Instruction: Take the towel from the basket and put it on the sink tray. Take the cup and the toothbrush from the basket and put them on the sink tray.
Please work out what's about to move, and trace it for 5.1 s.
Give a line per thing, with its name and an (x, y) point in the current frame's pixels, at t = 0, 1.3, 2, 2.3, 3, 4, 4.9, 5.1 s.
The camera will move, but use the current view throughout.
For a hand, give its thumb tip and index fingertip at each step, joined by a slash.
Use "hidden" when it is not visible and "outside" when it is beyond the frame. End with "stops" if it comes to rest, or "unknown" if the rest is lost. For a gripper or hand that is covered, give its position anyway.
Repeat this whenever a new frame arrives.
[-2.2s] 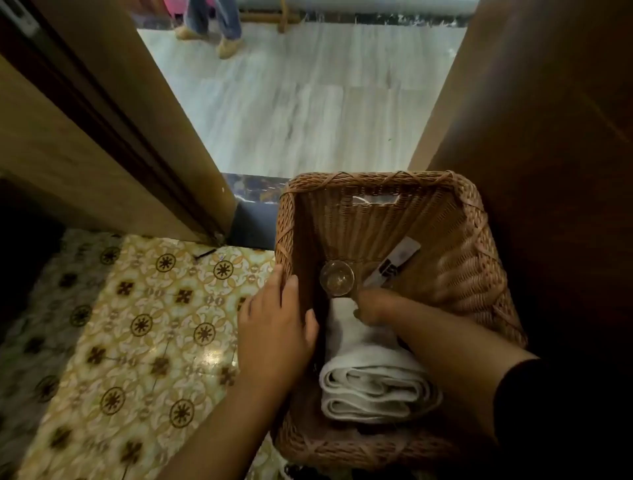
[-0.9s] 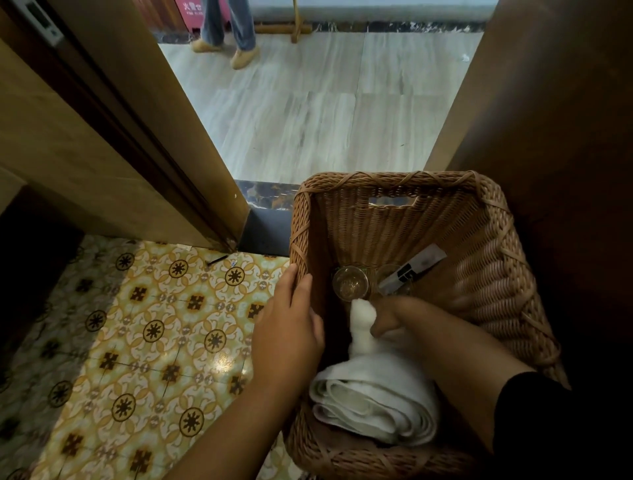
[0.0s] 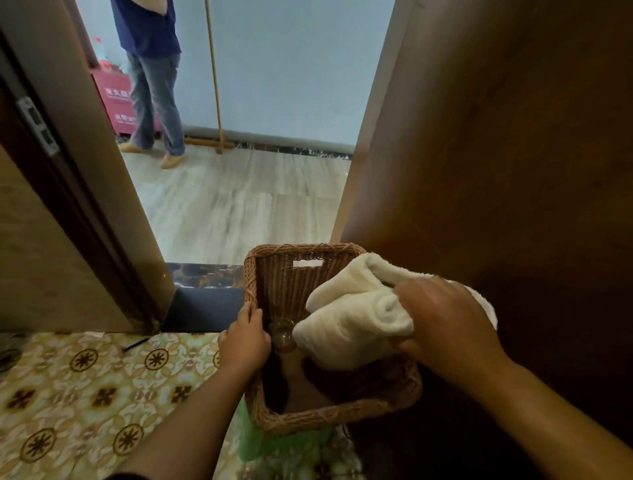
white folded towel: (371, 315) hidden hidden outside outside outside outside outside

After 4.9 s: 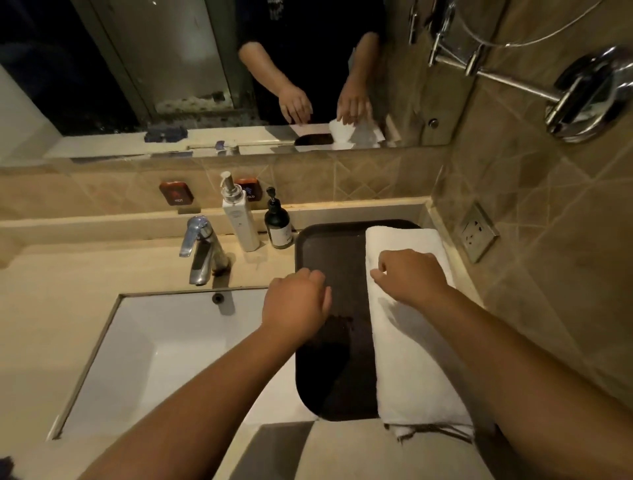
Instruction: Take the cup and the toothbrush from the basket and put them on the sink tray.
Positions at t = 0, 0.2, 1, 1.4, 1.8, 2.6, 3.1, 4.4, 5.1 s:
left hand: (329, 287)/(319, 292) (301, 317)/(290, 304) outside unknown
right hand: (373, 266)/(382, 267) (351, 307)/(363, 298) unknown

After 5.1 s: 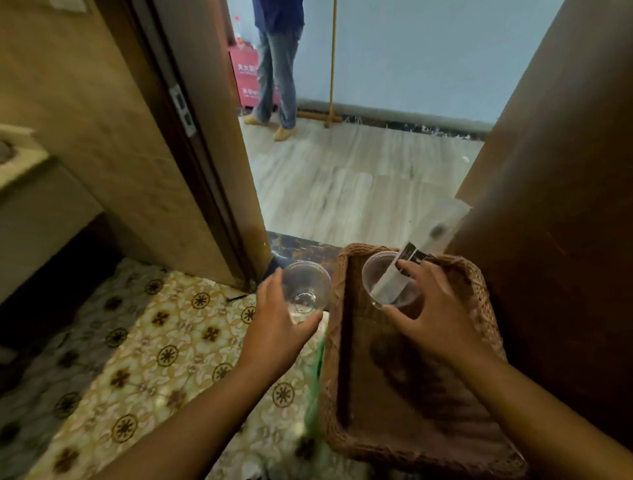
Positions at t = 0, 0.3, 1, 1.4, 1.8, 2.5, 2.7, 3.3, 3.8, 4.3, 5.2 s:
clear plastic cup: (305, 290) (140, 271) outside outside outside outside outside outside stops
clear plastic cup: (389, 280) (216, 261) outside outside outside outside outside outside stops
toothbrush in white wrapper: (416, 252) (225, 225) outside outside outside outside outside outside outside outside outside
left hand: (322, 310)/(279, 266) (156, 291)/(102, 251) outside outside outside outside outside outside outside outside outside
right hand: (381, 308)/(396, 262) (213, 291)/(215, 241) outside outside outside outside outside outside outside outside outside

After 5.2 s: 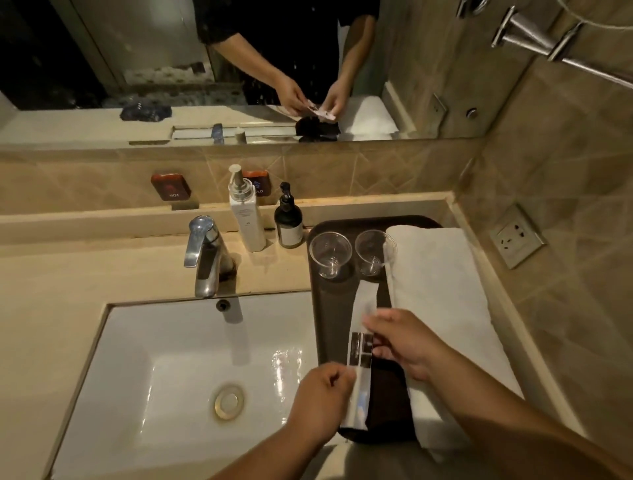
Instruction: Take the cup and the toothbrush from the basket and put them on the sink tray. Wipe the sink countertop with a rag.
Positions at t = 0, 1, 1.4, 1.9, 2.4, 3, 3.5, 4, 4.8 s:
toothbrush in white wrapper: (360, 351) (360, 343) (359, 343) (360, 346) (355, 327) (355, 327) hidden hidden hidden
left hand: (351, 370)/(358, 389) (352, 376)/(356, 365) (348, 383)/(351, 366) (346, 358)/(341, 351) (263, 374)/(249, 332) (125, 464)/(96, 426) outside outside outside
right hand: (361, 320)/(363, 329) (361, 315)/(365, 322) (363, 321)/(361, 315) (355, 326)/(355, 324) (289, 365)/(295, 326) (188, 433)/(186, 381) outside outside outside

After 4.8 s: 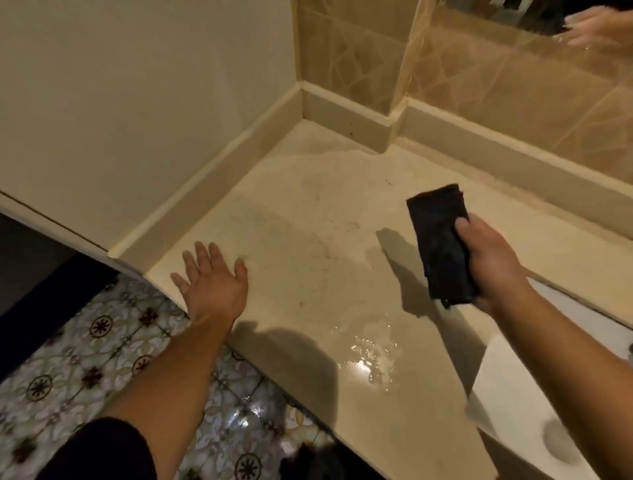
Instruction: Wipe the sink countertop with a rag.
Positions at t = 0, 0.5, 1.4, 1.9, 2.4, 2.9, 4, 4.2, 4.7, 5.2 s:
dark blue rag: (443, 245) (390, 172) (264, 427) (498, 226) (435, 220) (355, 426) (481, 206) (474, 215) (394, 424) (368, 458)
right hand: (454, 222)/(437, 222) (385, 179)/(386, 166) (278, 428)/(264, 402) (511, 209)/(493, 210) (437, 232)/(436, 219) (354, 461)/(334, 419) (485, 210)/(487, 197) (477, 228)/(479, 210) (389, 458)/(381, 418) outside/(362, 447)

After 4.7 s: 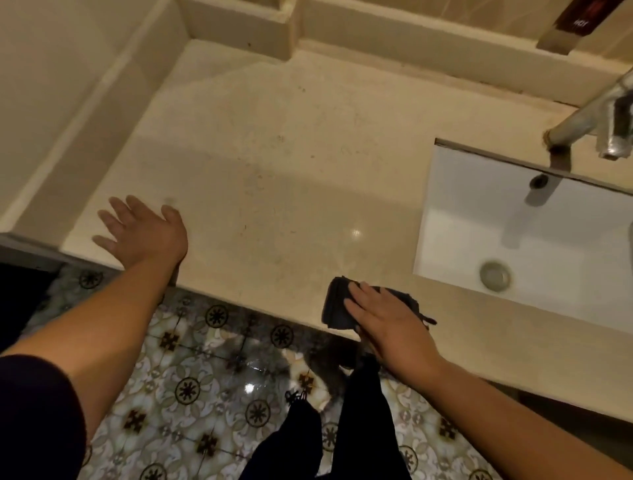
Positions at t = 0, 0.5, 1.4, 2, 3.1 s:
dark blue rag: (361, 305) (342, 336) (346, 286) (353, 213) (345, 234)
left hand: (164, 210)/(124, 200) (164, 211)/(127, 202) (308, 250)/(327, 227) (311, 214)/(316, 213) (335, 244)/(325, 203)
right hand: (362, 330)/(347, 301) (343, 353)/(334, 325) (345, 278)/(346, 265) (385, 224)/(382, 222) (348, 252)/(354, 223)

